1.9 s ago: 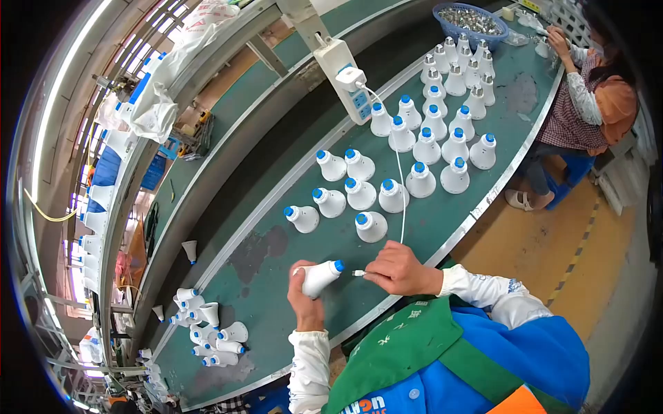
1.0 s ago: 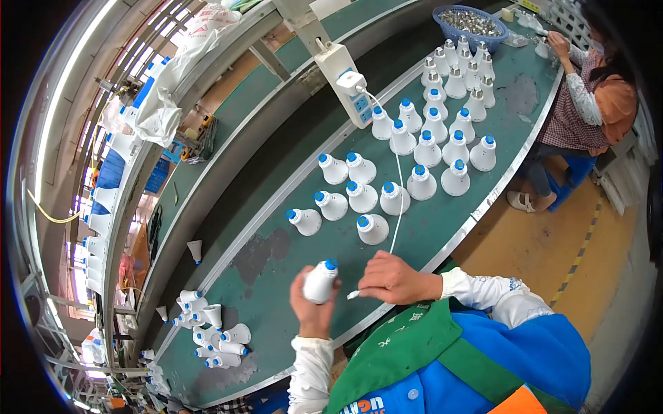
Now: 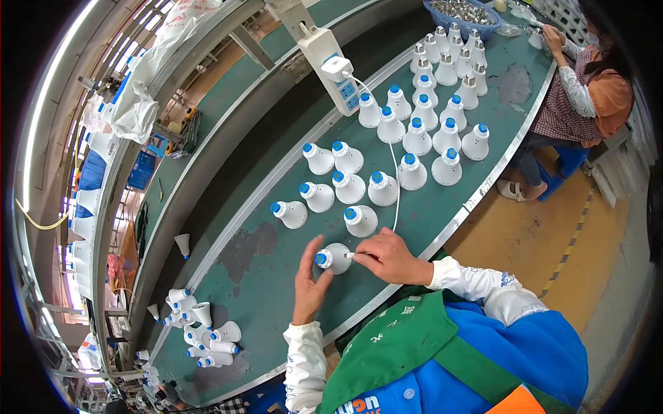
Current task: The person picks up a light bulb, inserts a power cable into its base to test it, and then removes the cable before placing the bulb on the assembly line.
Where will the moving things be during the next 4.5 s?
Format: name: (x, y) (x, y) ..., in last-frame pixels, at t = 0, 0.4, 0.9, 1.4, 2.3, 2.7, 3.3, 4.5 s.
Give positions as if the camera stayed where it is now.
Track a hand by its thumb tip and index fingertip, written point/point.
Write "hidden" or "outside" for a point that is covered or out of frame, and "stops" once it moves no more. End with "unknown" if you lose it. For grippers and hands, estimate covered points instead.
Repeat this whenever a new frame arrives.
left hand: (337, 273)/(311, 240) (335, 269)/(319, 251) (341, 267)/(320, 254) (340, 267)/(320, 253) (341, 265)/(326, 251) stops
right hand: (356, 259)/(362, 258) (356, 261)/(363, 260) (350, 261)/(353, 259) (347, 260)/(351, 261) (345, 261)/(352, 261) (362, 254)/(370, 255) (384, 252)/(392, 252) (385, 252)/(390, 252)

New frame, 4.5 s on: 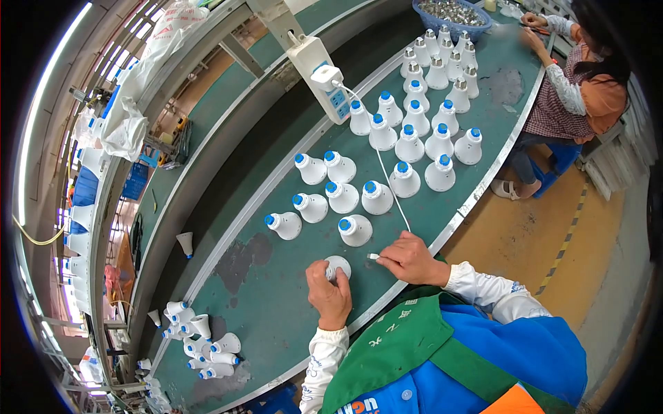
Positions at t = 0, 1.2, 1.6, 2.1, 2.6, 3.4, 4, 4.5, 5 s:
white charging cable: (392, 189) (398, 167) (413, 153) (415, 143) (430, 149) hidden hidden (388, 227) (389, 222)
white bulb with blue cap: (336, 270) (353, 203) (376, 201) (382, 203) stops
white bulb with blue cap: (185, 243) (185, 243) (185, 243) (185, 243) (185, 243) (185, 243) (185, 243) (185, 243) (188, 219)
white bulb with blue cap: (284, 225) (323, 204) (344, 197) (354, 193) (353, 187) stops
white bulb with blue cap: (311, 207) (326, 175) (344, 163) (361, 154) (364, 149) stops
white bulb with blue cap: (310, 169) (331, 143) (346, 133) (358, 123) stops
white bulb with blue cap: (340, 168) (360, 143) (373, 139) (383, 131) (388, 125) stops
white bulb with blue cap: (342, 197) (356, 174) (373, 170) (379, 175) (382, 170) stops
white bulb with blue cap: (354, 230) (385, 187) (402, 180) (408, 177) (414, 177) stops
white bulb with blue cap: (376, 198) (384, 157) (400, 151) stops
white bulb with blue cap: (404, 180) (404, 180) (430, 175) (439, 168) (442, 164) stops
left hand: (337, 270)/(325, 262) (304, 158)/(314, 143) (330, 145)/(331, 132) (347, 138)/(342, 122) (311, 172)/(301, 160) unknown
right hand: (380, 261)/(386, 261) (375, 237)/(378, 229) (403, 222)/(405, 216) (427, 210)/(428, 206) (424, 211)/(426, 208) unknown

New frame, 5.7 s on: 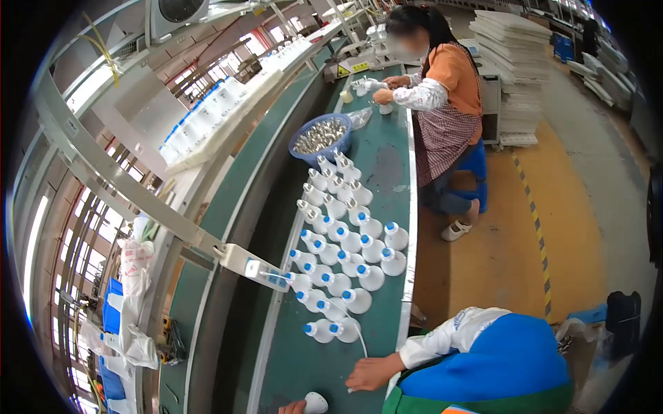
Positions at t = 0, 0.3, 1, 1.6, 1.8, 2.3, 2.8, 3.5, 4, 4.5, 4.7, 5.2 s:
white charging cable: (355, 326) (354, 323) (350, 319) stops
white bulb with blue cap: (314, 404) (335, 400) (331, 388) (330, 389) (329, 389) (329, 390) (329, 390) (332, 389) stops
left hand: outside/(304, 402) (334, 405)/(320, 391) (329, 395)/(319, 386) (329, 395)/(320, 386) (328, 395)/(320, 386) (327, 395)/(321, 385) (327, 395)/(320, 386) (327, 393)/(322, 385) (335, 389)/(320, 385) stops
right hand: (354, 392)/(358, 384) (350, 393)/(355, 386) (342, 383)/(346, 381) (339, 384)/(345, 382) (341, 385)/(345, 383) (340, 386)/(343, 384) (337, 388)/(343, 385) (341, 388)/(346, 385) (363, 368)/(367, 367) stops

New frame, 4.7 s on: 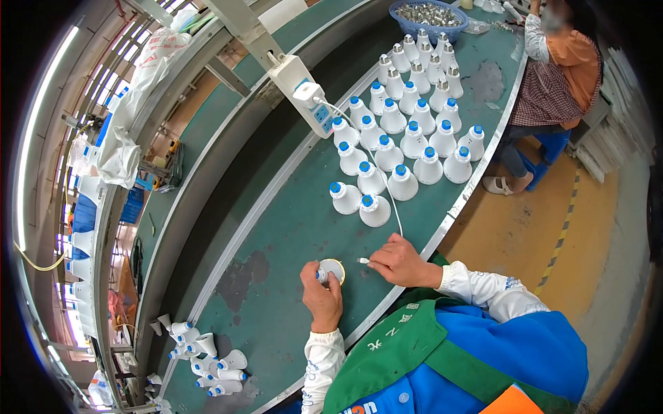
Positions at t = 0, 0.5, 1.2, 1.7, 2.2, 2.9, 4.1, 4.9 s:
white charging cable: (392, 195) (392, 197) (389, 192) (386, 211) (377, 209) (381, 199) (387, 198) (387, 198)
white bulb with blue cap: (329, 272) (330, 272) (315, 183) (323, 177) stops
white bulb with blue cap: (233, 360) (233, 360) (233, 360) (233, 360) (232, 361) (329, 276) stops
left hand: (329, 274)/(316, 263) (329, 273)/(317, 262) (315, 181)/(295, 168) (252, 309)/(226, 308) (229, 360)/(211, 363) (327, 277)/(312, 269) (324, 284)/(316, 267) (335, 281)/(321, 265)
right hand: (371, 265)/(376, 265) (372, 265)/(378, 265) (372, 269)/(377, 268) (368, 272)/(372, 271) (369, 272)/(372, 272) (346, 275)/(353, 274) (340, 274)/(343, 273) (340, 275)/(347, 273)

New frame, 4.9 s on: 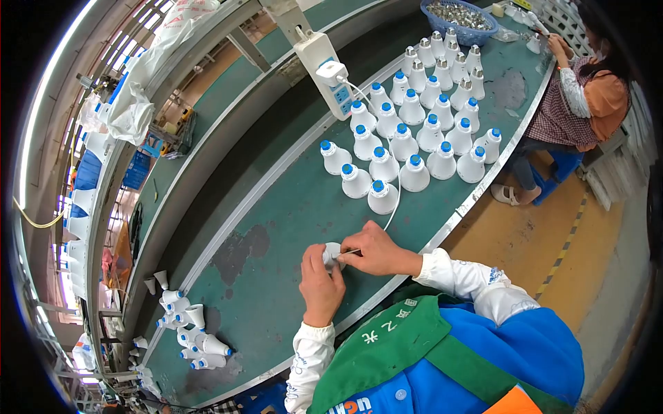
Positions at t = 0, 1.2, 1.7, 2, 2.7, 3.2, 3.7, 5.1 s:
white bulb with blue cap: (331, 256) (334, 255) (333, 255) (333, 255) (333, 256) (333, 255) (333, 255) (327, 185)
left hand: (335, 264)/(323, 245) (335, 256)/(323, 246) (335, 257)/(323, 247) (335, 257)/(323, 247) (335, 258)/(322, 246) (335, 257)/(324, 246) (335, 257)/(322, 247) (329, 182)/(312, 170)
right hand: (341, 258)/(348, 257) (376, 254)/(384, 255) stops

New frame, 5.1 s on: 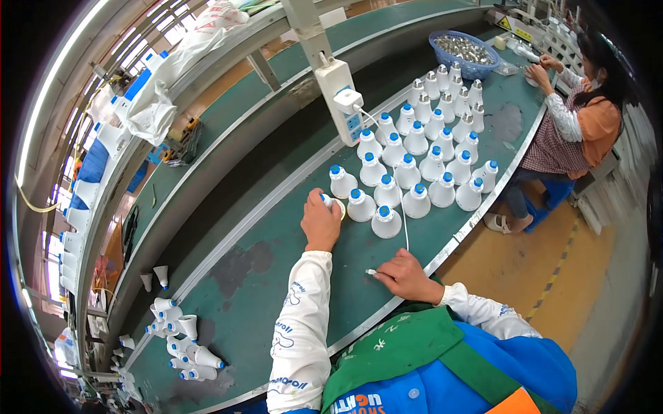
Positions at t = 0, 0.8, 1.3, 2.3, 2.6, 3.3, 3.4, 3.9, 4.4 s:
white charging cable: (401, 202) (405, 205) (389, 209) (364, 235) stops
white bulb with blue cap: (334, 207) (320, 212) (307, 278) (292, 315) (301, 313) (310, 317) stops
left hand: (336, 204)/(321, 192) (315, 214)/(305, 212) (287, 286)/(305, 270) (282, 324)/(290, 291) (280, 327)/(291, 294) (294, 332)/(291, 304) stops
right hand: (377, 277)/(383, 277) (377, 277)/(384, 277) (358, 290)/(357, 286) (338, 305)/(328, 287) (317, 329)/(313, 317) (322, 327)/(313, 309) stops

